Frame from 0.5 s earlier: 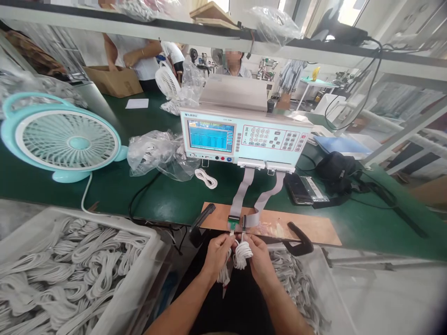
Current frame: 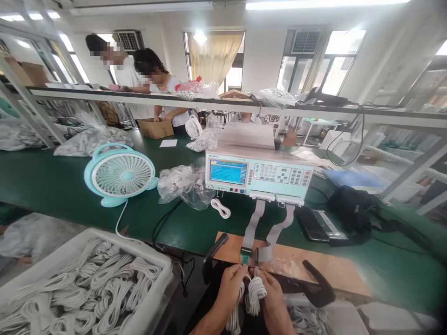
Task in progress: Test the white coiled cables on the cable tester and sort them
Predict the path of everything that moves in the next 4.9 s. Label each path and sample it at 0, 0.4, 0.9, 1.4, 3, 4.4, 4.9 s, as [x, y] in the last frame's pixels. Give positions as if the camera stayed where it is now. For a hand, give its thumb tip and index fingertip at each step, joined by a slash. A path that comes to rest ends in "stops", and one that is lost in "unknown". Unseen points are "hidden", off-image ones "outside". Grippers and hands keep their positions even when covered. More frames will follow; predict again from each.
white coiled cable: [235, 315] [237, 321] outside outside [256, 295] hidden hidden
left hand: [247, 263]/[246, 280] [246, 263]/[244, 279] [242, 275]/[246, 292] [242, 279]/[245, 293] [245, 278]/[248, 288] outside outside
right hand: [254, 270]/[250, 271] [254, 270]/[251, 272] outside outside [254, 272]/[253, 281] unknown

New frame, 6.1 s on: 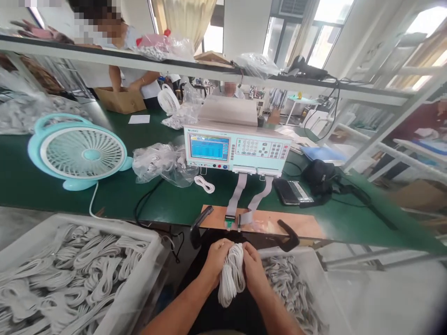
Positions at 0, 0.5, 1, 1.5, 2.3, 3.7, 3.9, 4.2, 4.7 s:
white coiled cable: [237, 267] [241, 286] [234, 257] [237, 255] [233, 249] [236, 251] [237, 263] hidden hidden
white coiled cable: [226, 283] [238, 304] [210, 285] [221, 279] [217, 264] [224, 270] [224, 279] [235, 285] [229, 258]
left hand: [233, 239]/[230, 250] [236, 251]/[240, 265] [233, 250]/[230, 251] [233, 241]/[229, 246] [230, 232]/[228, 242] [231, 229]/[229, 241] [230, 235]/[233, 245] [228, 238]/[231, 245] [233, 259]/[230, 246]
right hand: [239, 245]/[241, 253] [243, 275]/[241, 273] [239, 244]/[236, 247] [238, 234]/[234, 238] [236, 230]/[233, 236] [234, 232]/[232, 239] [241, 244]/[243, 255] [258, 278]/[257, 275] [237, 261]/[232, 259]

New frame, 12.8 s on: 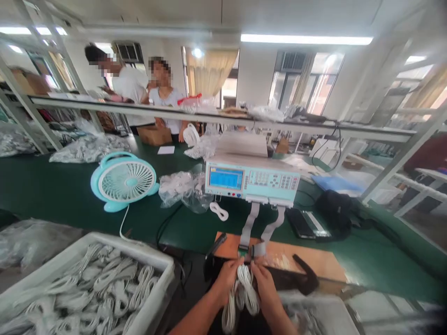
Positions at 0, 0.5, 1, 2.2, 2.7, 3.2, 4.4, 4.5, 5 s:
white coiled cable: hidden hidden [246, 291] hidden hidden [248, 312] [251, 288] [251, 286] [246, 280]
white coiled cable: [229, 312] [232, 314] [234, 316] hidden hidden hidden [221, 310] [219, 306] [228, 303]
right hand: [249, 259]/[247, 268] [248, 266]/[248, 275] [293, 321]/[296, 315] unknown

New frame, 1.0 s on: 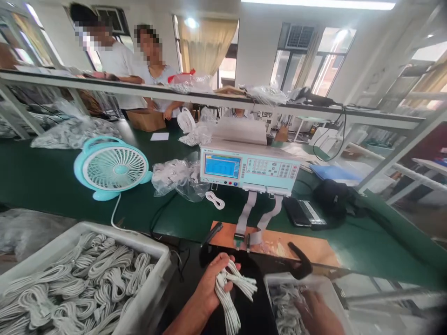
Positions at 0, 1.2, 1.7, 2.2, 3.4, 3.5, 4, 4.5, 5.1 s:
white coiled cable: [240, 281] hidden hidden [241, 300] [245, 277] [246, 275] [241, 270] stops
white coiled cable: [228, 305] hidden hidden hidden [215, 299] [213, 296] [222, 292] [224, 294] hidden

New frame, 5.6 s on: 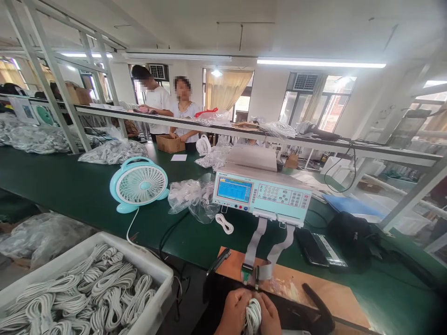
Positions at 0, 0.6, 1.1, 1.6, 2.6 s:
white coiled cable: hidden outside [244, 330] [252, 318] [250, 313]
right hand: [253, 292]/[253, 303] outside [252, 325]/[246, 326] [256, 296]/[251, 304] [254, 286]/[248, 294]

